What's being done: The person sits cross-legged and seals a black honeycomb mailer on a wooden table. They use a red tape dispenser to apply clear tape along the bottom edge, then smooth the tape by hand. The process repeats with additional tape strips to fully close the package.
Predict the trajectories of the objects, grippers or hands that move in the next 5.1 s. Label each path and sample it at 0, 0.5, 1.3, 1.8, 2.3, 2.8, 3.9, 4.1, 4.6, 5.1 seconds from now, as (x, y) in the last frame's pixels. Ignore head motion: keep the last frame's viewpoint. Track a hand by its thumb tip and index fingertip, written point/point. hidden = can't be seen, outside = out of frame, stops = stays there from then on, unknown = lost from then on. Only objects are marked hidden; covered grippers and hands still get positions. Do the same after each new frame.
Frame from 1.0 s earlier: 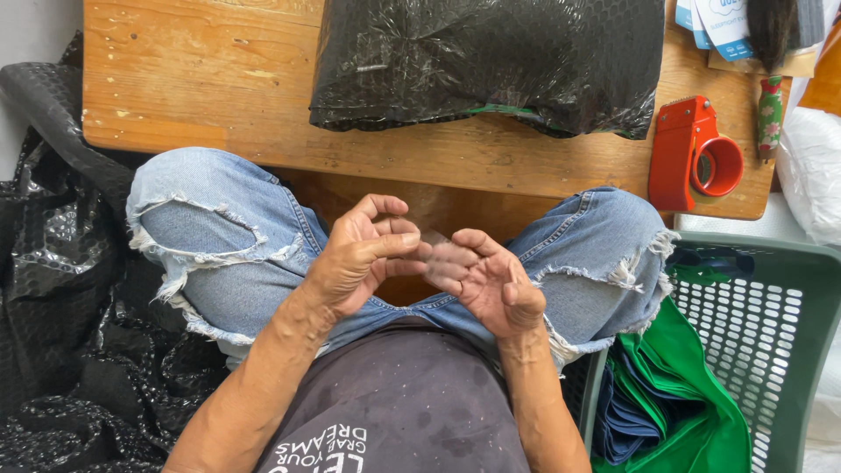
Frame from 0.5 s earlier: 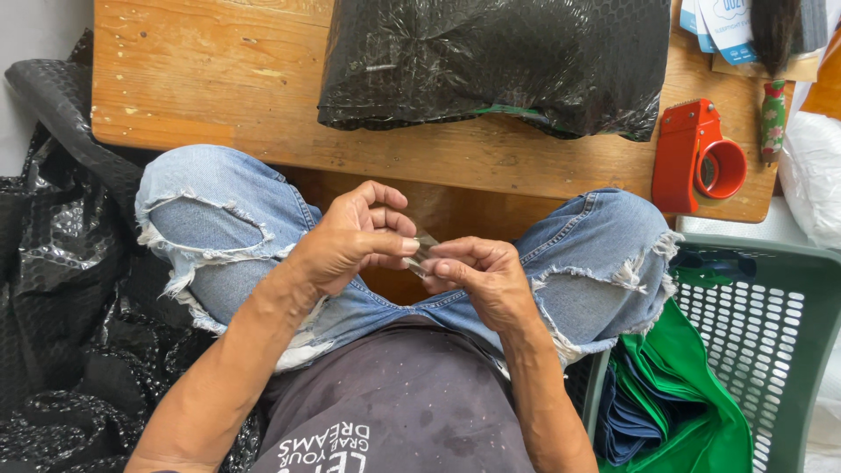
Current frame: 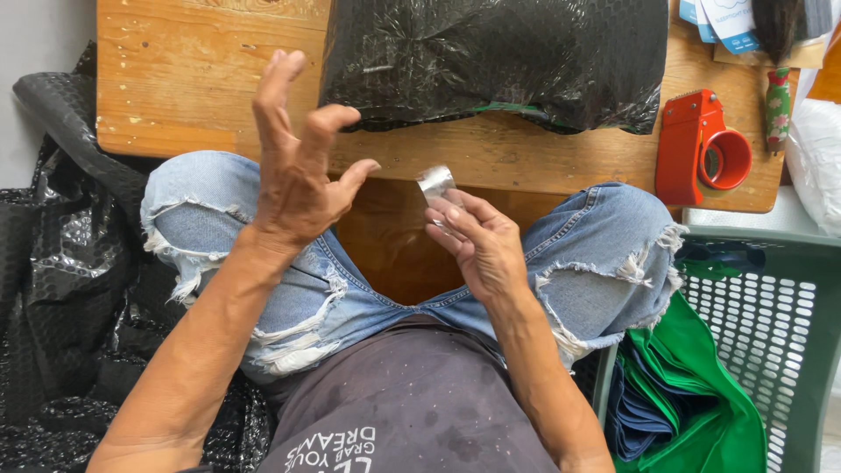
clear tape strip: (438, 187) (393, 176) (387, 171) (386, 129) (385, 129) (390, 139) (384, 147) (384, 143) hidden hidden
black honeycomb mailer: (495, 62) (495, 62) (498, 68) (503, 65) (502, 63) (502, 62) (502, 45) (497, 43) (498, 44) (491, 29)
left hand: (379, 161)/(351, 115) (359, 96)/(359, 120) (360, 95)/(364, 96) (358, 86)/(368, 81) (360, 92)/(367, 89) (369, 113)/(392, 86) (393, 89)/(376, 73) (377, 86)/(397, 85) (361, 118)/(395, 94) (386, 109)/(376, 111)
right hand: (449, 212)/(447, 192) (401, 172)/(401, 155) (390, 170)/(397, 144) (383, 137)/(396, 117) (387, 136)/(391, 95) (400, 135)/(400, 128) (398, 156)/(394, 146) (375, 176)/(393, 140) (404, 146)/(396, 135) (402, 99)/(385, 108)

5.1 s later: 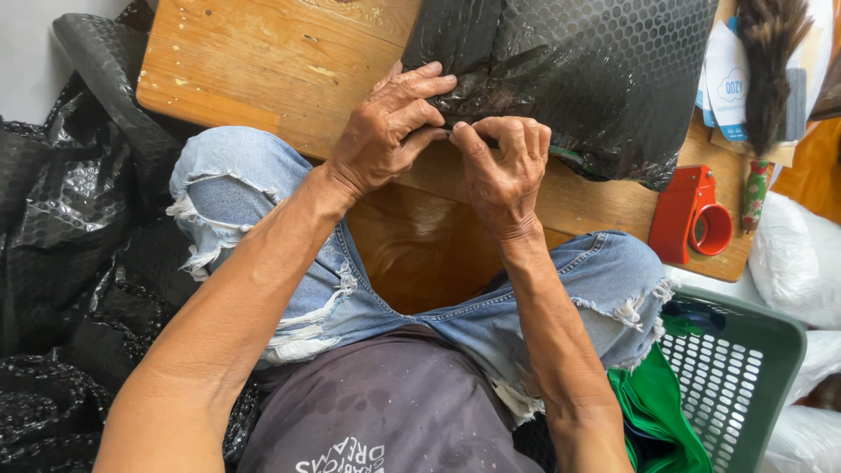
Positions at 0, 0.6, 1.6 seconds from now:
left hand: (446, 127)/(437, 127) (441, 111)/(434, 113) (443, 83)/(410, 61)
right hand: (470, 123)/(456, 127) (463, 142)/(450, 145) (452, 80)/(525, 38)

